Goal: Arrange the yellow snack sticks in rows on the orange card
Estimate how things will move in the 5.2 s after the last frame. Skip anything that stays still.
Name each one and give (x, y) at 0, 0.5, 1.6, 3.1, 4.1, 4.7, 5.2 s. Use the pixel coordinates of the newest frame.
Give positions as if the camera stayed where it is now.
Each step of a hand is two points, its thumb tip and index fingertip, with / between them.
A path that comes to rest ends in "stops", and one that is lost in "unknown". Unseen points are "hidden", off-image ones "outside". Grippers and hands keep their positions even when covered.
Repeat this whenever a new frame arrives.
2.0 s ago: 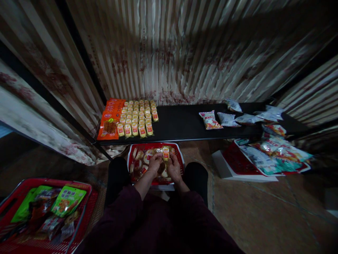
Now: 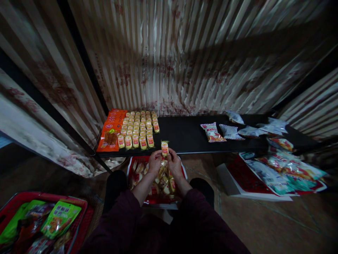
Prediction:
yellow snack packet with red label: (165, 148) (164, 144) (161, 136) (159, 132) stops
left hand: (162, 157)/(163, 152) (160, 153)/(162, 148) (160, 147)/(164, 140) (162, 135)/(162, 133) (168, 132)/(167, 127) (161, 135)/(159, 131) (162, 135)/(159, 130)
right hand: (169, 154)/(167, 149) (168, 149)/(166, 144) (165, 140)/(163, 137) (162, 136)/(160, 132) (159, 134)/(159, 129) stops

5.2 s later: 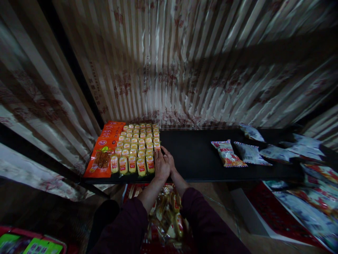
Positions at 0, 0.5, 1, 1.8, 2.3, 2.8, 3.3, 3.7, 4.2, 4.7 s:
left hand: (164, 156)/(160, 149) (166, 156)/(164, 147) (165, 154)/(164, 145) (159, 146)/(158, 138) (160, 141)/(157, 134) (155, 133)/(151, 130) (154, 134)/(151, 130) (155, 134)/(152, 130) (154, 135)/(151, 130) (156, 145)/(154, 139)
right hand: (161, 155)/(158, 148) (162, 155)/(160, 148) (165, 147)/(164, 144) (162, 136)/(158, 134) (165, 132)/(161, 131) (162, 129)/(158, 129) (163, 127)/(159, 128) (162, 126)/(157, 127) (167, 129)/(162, 129) (169, 139)/(164, 139)

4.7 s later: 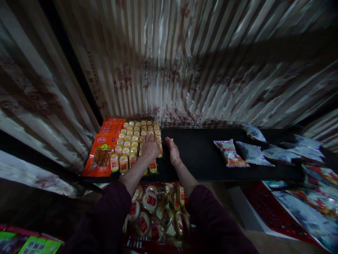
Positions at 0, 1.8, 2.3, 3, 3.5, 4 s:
left hand: (158, 144)/(156, 138) (160, 235)/(163, 218) (159, 239)/(162, 230) (156, 234)/(160, 234) (151, 230)/(156, 220) (149, 229)/(153, 216)
right hand: (171, 138)/(166, 137) (176, 214)/(172, 209) (173, 218)/(171, 211) (171, 219)/(170, 217) (170, 217)/(165, 217) (164, 224)/(163, 219)

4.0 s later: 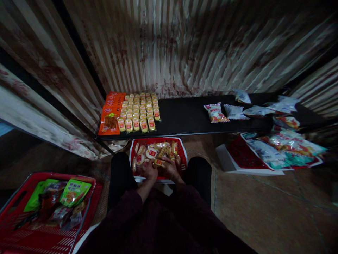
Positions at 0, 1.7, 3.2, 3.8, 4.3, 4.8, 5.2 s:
yellow snack packet with red label: (160, 163) (160, 159) (163, 150) (166, 147) (165, 144) stops
left hand: (153, 166)/(155, 160) (158, 163)/(157, 163) (164, 157)/(161, 152) (163, 152)/(163, 148) (168, 150)/(165, 147) stops
right hand: (163, 161)/(162, 160) (164, 160)/(165, 154) (168, 157)/(167, 153) (170, 153)/(169, 149) (169, 152)/(168, 147) (172, 150)/(171, 145) (172, 151)/(168, 147)

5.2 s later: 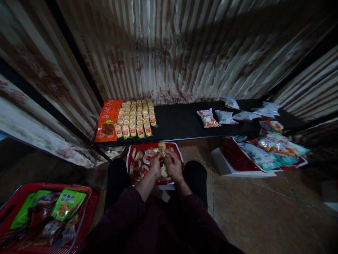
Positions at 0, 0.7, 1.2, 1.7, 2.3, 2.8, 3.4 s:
yellow snack packet with red label: (162, 148) (161, 145) (162, 143) (165, 145) (163, 143) (162, 139) (161, 135)
left hand: (162, 153)/(161, 153) (162, 147)/(162, 147) (163, 147)/(161, 146) (164, 152)/(163, 147) (163, 150)/(161, 145) (162, 146)/(160, 139) (159, 142)/(160, 137)
right hand: (168, 156)/(164, 152) (166, 153)/(162, 149) (167, 151)/(164, 146) (166, 149)/(165, 146) (166, 148)/(165, 144) (165, 144)/(164, 141) (163, 139)/(163, 136)

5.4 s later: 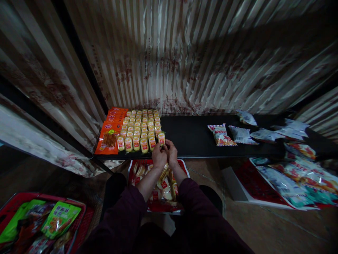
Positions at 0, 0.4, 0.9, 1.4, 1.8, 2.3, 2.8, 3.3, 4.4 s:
left hand: (162, 151)/(162, 143) (163, 148)/(164, 142) (163, 145)/(165, 142) (163, 146)/(164, 142) (163, 146)/(164, 142) (163, 146)/(163, 142) (163, 146)/(164, 141) (163, 147)/(164, 143) (162, 158)/(166, 153)

